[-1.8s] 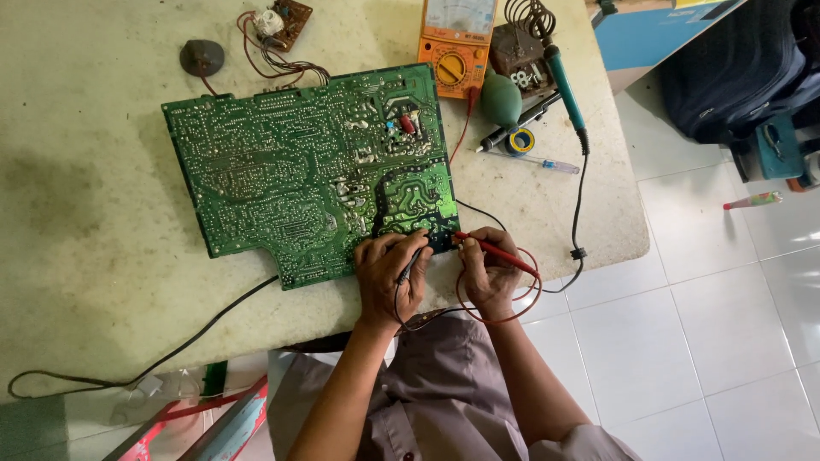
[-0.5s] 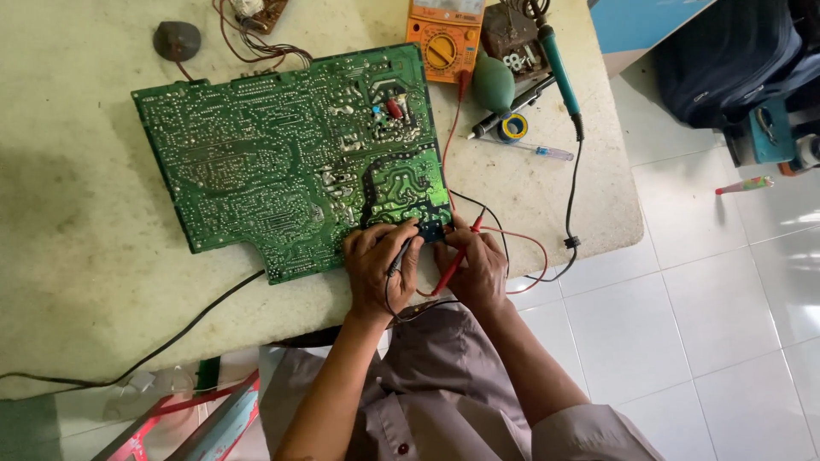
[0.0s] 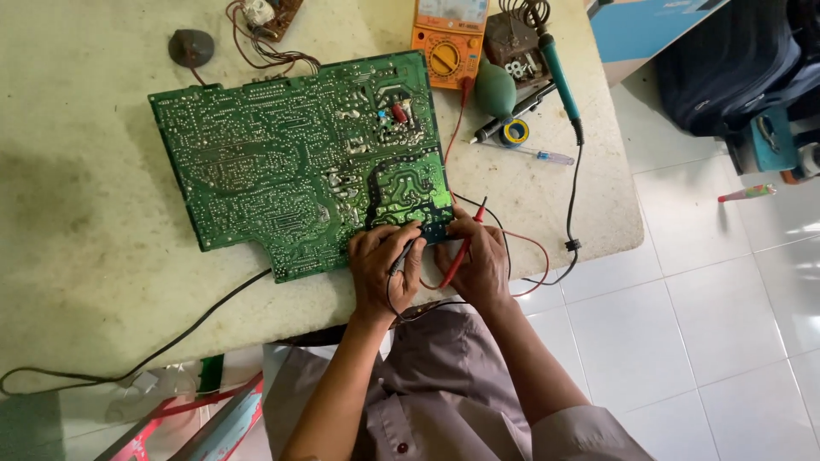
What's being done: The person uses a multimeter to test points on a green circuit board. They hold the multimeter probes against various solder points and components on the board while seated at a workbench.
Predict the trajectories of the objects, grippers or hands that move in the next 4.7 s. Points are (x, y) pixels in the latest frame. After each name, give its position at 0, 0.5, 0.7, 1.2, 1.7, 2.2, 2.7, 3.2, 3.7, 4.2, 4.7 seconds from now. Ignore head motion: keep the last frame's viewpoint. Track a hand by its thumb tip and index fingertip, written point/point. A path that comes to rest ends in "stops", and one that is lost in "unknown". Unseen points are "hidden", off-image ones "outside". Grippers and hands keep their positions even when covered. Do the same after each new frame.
red multimeter probe: (463, 250) (463, 256) (460, 259) (488, 246) (488, 249) (485, 250) (485, 252) (491, 244) (480, 261) stops
black multimeter probe: (401, 257) (397, 265) (397, 265) (396, 259) (404, 258) (405, 258) (405, 256) (390, 255) (383, 257) (390, 254) (394, 254)
left hand: (420, 240)/(418, 230) (420, 243)/(418, 232) (419, 243)/(418, 232) (417, 243)/(414, 233) (424, 239)/(421, 228) (424, 239)/(422, 229) (421, 238)/(420, 229) (408, 238)/(403, 229) (397, 242)/(391, 231) (407, 239)/(407, 228) (411, 239)/(412, 227)
right hand: (440, 243)/(452, 229) (442, 239)/(447, 230) (442, 237)/(449, 225) (484, 237)/(480, 211) (469, 234)/(468, 227) (467, 233)/(463, 229) (467, 234)/(463, 230) (461, 225)/(470, 221) (455, 240)/(466, 240) (442, 243)/(452, 241) (444, 242)/(450, 241)

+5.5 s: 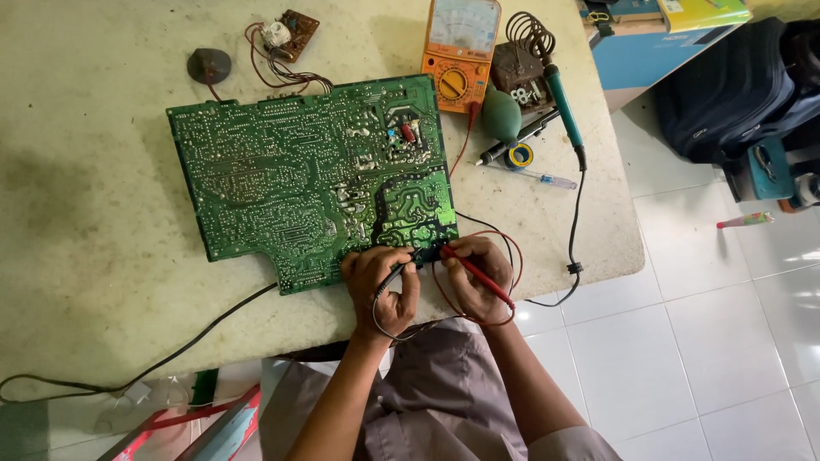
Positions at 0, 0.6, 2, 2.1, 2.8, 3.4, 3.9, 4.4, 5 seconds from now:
red multimeter probe: (479, 275) (478, 272) (480, 273) (480, 273) (478, 276) (476, 269) (463, 271) stops
left hand: (410, 262)/(411, 256) (412, 262)/(415, 257) (412, 260)/(412, 255) (411, 259)/(412, 254) (411, 256)/(412, 248) (396, 254)/(393, 247) stops
right hand: (450, 257)/(459, 253) (448, 255)/(456, 251) (449, 257)/(458, 252) (449, 258)/(458, 255) (444, 260)/(454, 257) (448, 246)/(456, 245) (431, 252)/(440, 249) stops

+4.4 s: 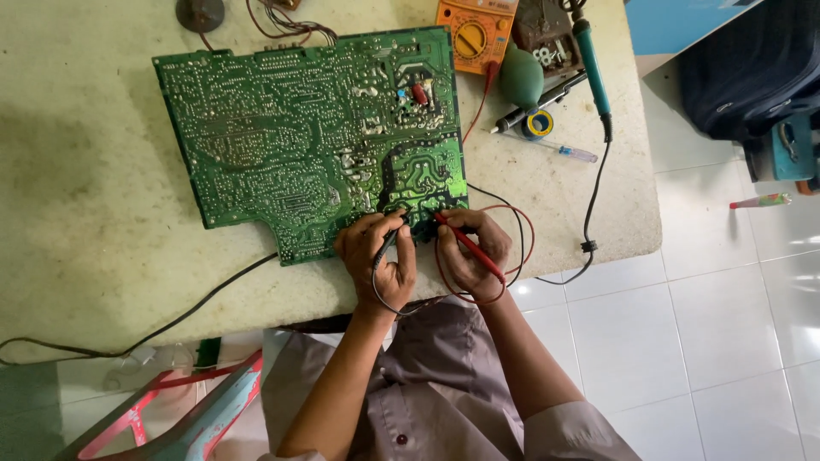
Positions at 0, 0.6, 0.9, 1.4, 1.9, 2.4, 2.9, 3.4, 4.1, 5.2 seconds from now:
black multimeter probe: (386, 246) (386, 242) (381, 248) (383, 248) (383, 248) (384, 247) (370, 253) (358, 254) (358, 254) (366, 258)
left hand: (403, 226)/(403, 220) (405, 224)/(404, 220) (398, 231)/(399, 229) (399, 231)/(402, 231) (403, 230)/(404, 230) (403, 229)/(405, 229) (389, 232)/(387, 227) (378, 237)/(373, 231) (377, 237)/(374, 232) (388, 243)/(386, 240)
right hand: (440, 224)/(449, 223) (441, 225)/(450, 222) (446, 228)/(456, 226) (445, 231)/(455, 230) (444, 230)/(453, 229) (444, 231)/(453, 229) (451, 228)/(461, 225) (448, 229)/(458, 228) (447, 230)/(454, 231) (431, 241)/(440, 240)

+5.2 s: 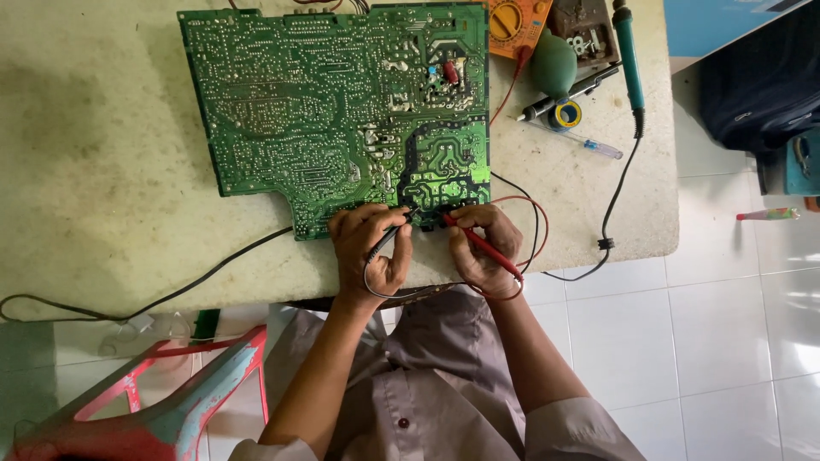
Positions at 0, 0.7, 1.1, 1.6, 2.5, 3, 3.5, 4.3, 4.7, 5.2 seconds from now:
red multimeter probe: (483, 245) (480, 237) (479, 233) (480, 224) (475, 221) (475, 222) (476, 222) (542, 213) stops
black multimeter probe: (384, 239) (386, 233) (386, 231) (385, 219) stops
left hand: (408, 226)/(406, 222) (405, 218)/(405, 209) (407, 213)/(405, 204) (406, 201)/(402, 192) stops
right hand: (451, 226)/(460, 226) (449, 216)/(458, 214) (452, 213)/(461, 209) (454, 199)/(462, 198) (450, 199)/(459, 197) (450, 200)/(458, 197) (449, 200)/(459, 197) (523, 189)/(532, 187) (518, 188)/(526, 186) (517, 189)/(524, 187)

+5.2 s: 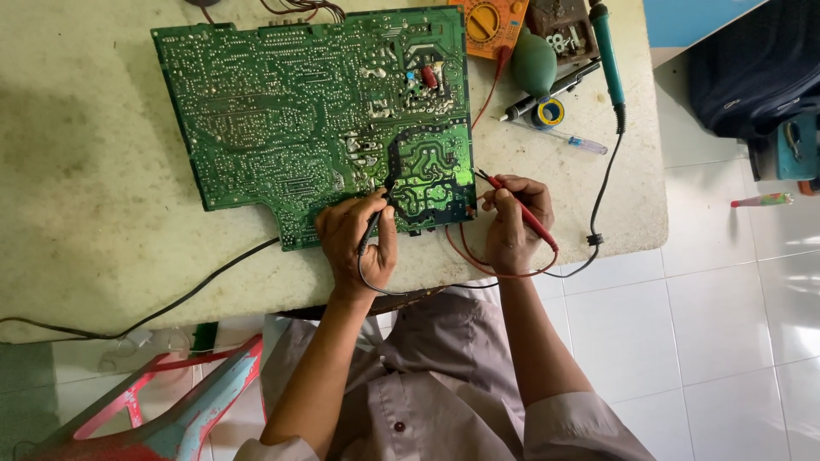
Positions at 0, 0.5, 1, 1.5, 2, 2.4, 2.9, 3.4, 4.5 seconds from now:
red multimeter probe: (525, 211) (525, 212) (523, 212) (510, 219) (509, 218) (510, 224) (505, 196) (533, 194) hidden
black multimeter probe: (372, 223) (371, 222) (371, 224) (371, 224) (371, 223) (369, 227) (382, 269) (397, 266) (396, 269)
left hand: (390, 208)/(386, 202) (389, 208)/(385, 202) (390, 208)/(386, 201) (389, 208)/(385, 202) (390, 208)/(386, 201) (386, 212)/(383, 205) (390, 239)/(397, 236) (388, 228)/(396, 230) (393, 231)/(396, 235)
right hand: (501, 190)/(509, 187) (502, 191)/(509, 188) (499, 190)/(505, 188) (481, 194)/(490, 192) (480, 193)/(489, 193) (500, 183)/(493, 172) (474, 163)/(464, 166) (484, 159)/(469, 156) (482, 152)/(434, 139)

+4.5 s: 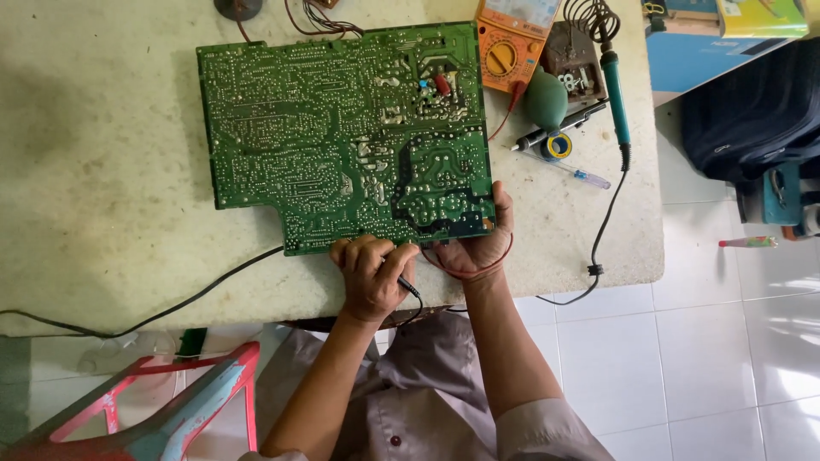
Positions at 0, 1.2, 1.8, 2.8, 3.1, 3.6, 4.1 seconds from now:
red multimeter probe: hidden hidden hidden (512, 233) (497, 243) stops
black multimeter probe: (406, 284) (405, 286) (405, 286) (403, 243) (417, 250) (419, 248) (417, 257)
left hand: (406, 248)/(408, 251) (404, 246)/(409, 254) (403, 247)/(410, 254) (414, 240)/(419, 213) (428, 235)/(428, 225) (440, 229)/(437, 217) (444, 228)/(440, 212)
right hand: (498, 179)/(452, 162) (494, 184)/(450, 166) (495, 182)/(449, 165) (484, 212)/(498, 212) (475, 221)/(488, 224) (471, 221)/(482, 224) (471, 218)/(481, 221)

